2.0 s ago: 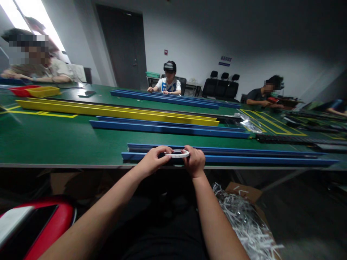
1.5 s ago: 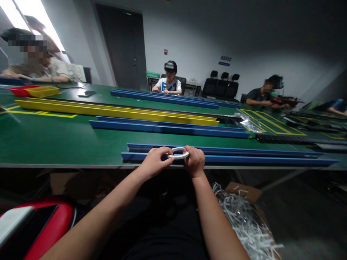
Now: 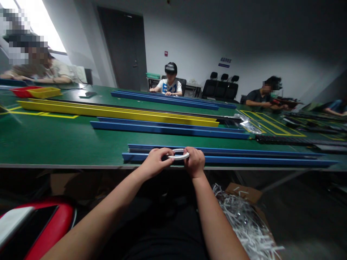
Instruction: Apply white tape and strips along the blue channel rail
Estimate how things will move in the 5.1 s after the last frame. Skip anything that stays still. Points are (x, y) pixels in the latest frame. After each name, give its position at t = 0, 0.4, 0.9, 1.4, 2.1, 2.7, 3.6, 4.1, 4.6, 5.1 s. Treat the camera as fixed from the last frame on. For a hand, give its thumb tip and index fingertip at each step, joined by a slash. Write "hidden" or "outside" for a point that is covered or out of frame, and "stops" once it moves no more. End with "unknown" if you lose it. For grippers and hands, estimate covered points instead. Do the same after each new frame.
left hand: (174, 159)/(174, 158) (173, 157)/(172, 157) (173, 157)/(174, 159) (173, 157)/(174, 158) (174, 157)/(174, 158) (174, 157)/(174, 157) (171, 154)/(170, 156) (176, 159)/(173, 158) (173, 158)/(171, 154) (168, 155)/(167, 155)

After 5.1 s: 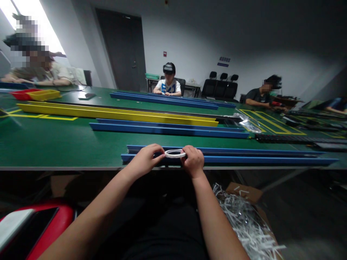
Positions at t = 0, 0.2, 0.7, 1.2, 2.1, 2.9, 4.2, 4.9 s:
white tape roll: (175, 153) (174, 152) (175, 149) (198, 148) (174, 150) hidden hidden hidden
long blue channel rail: (228, 157) (228, 157) (228, 156) (251, 156) stops
left hand: (166, 155)/(166, 156) (164, 152)/(164, 152) (163, 147)/(163, 146) (185, 147)/(185, 149) (155, 149)/(153, 152) (151, 151)/(149, 154) (164, 152)/(166, 151) (163, 151)/(166, 149)
right hand: (182, 152)/(183, 151) (181, 152)/(182, 150) (182, 149)/(183, 147) (203, 148)/(204, 148) (177, 154)/(172, 152) (172, 154)/(171, 156) (176, 153)/(171, 152) (188, 162)/(187, 157)

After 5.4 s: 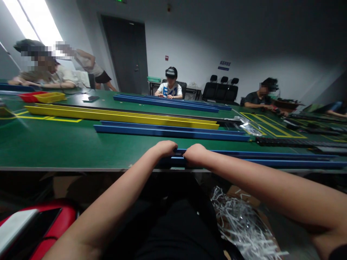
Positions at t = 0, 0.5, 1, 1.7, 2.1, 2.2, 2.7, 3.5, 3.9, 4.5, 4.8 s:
long blue channel rail: (253, 160) (252, 161) (233, 160) (231, 161) (229, 159) (229, 160) (215, 159) (213, 160) (214, 158) (211, 159) (202, 159)
left hand: (175, 154)/(175, 152) (178, 155)/(176, 154) (159, 155)/(160, 153) (169, 156)/(169, 153) (176, 156)/(175, 154) (176, 156)/(175, 154) (161, 155)/(159, 154) (160, 155)/(160, 153) (175, 157)/(174, 154) (180, 156)/(178, 155) (167, 156)/(166, 154)
right hand: (188, 164)/(189, 160) (190, 163)/(182, 155) (185, 163)/(182, 159) (183, 166)/(186, 161) (189, 165)/(182, 157) (192, 164)/(183, 157) (185, 158)/(179, 158) (184, 166)/(184, 160) (185, 167)/(184, 160) (197, 159)/(188, 157) (191, 160)/(185, 157)

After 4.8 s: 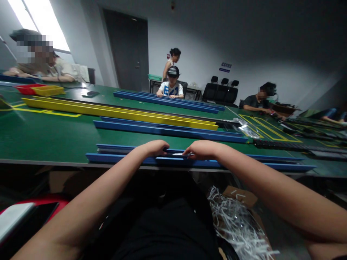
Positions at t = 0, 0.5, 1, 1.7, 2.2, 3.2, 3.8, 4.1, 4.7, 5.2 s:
white tape roll: (191, 155) hidden hidden (199, 158) (202, 159) (202, 158) (203, 158) (203, 159) (201, 158) (196, 155)
long blue channel rail: (201, 158) (200, 158) (200, 159) (196, 158) (195, 159) (194, 160) (196, 159) (196, 160) (192, 158) (189, 158)
left hand: (166, 154)/(165, 153) (166, 154)/(166, 152) (169, 155)/(167, 152) (181, 156)/(180, 153) stops
right hand: (190, 159)/(184, 156) (185, 159)/(189, 159) (185, 158)/(189, 160) (204, 147)/(202, 154) (212, 144)/(205, 150) (211, 142)/(209, 152) (209, 142)/(209, 152) (209, 142)/(209, 152) (206, 146)/(206, 154) (201, 153)/(203, 159)

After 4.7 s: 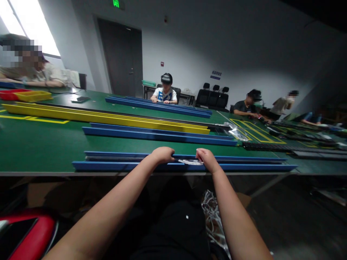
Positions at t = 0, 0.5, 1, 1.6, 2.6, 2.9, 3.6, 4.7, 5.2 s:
white tape roll: (192, 162) (187, 159) (167, 159) (182, 160) (201, 155) (201, 157) (199, 159) hidden hidden
long blue channel rail: (185, 162) (181, 163) (166, 162) (163, 161) (162, 162) (159, 163) (155, 162) (140, 162) (141, 162)
left hand: (173, 160)/(172, 158) (175, 160)/(173, 158) (154, 159)/(151, 158) (153, 158)/(152, 157) (164, 159)/(162, 157) (172, 160)/(172, 157) (173, 159)/(171, 158) (153, 159)/(152, 157) (156, 159)/(155, 158)
right hand: (197, 149)/(197, 158) (192, 157)/(195, 163) (167, 157)/(174, 161) (181, 163)/(189, 159) (186, 162)/(185, 160) unknown

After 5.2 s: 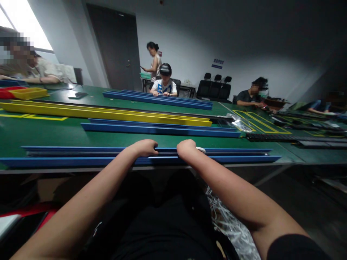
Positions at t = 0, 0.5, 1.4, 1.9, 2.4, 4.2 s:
long blue channel rail: (142, 157) (137, 158) (115, 157) (114, 158) (109, 159) (89, 157)
left hand: (158, 153)/(156, 152) (179, 154)/(179, 152) (158, 154)/(158, 152) (167, 155)/(164, 153) (177, 154)/(175, 153) (166, 154)/(164, 151)

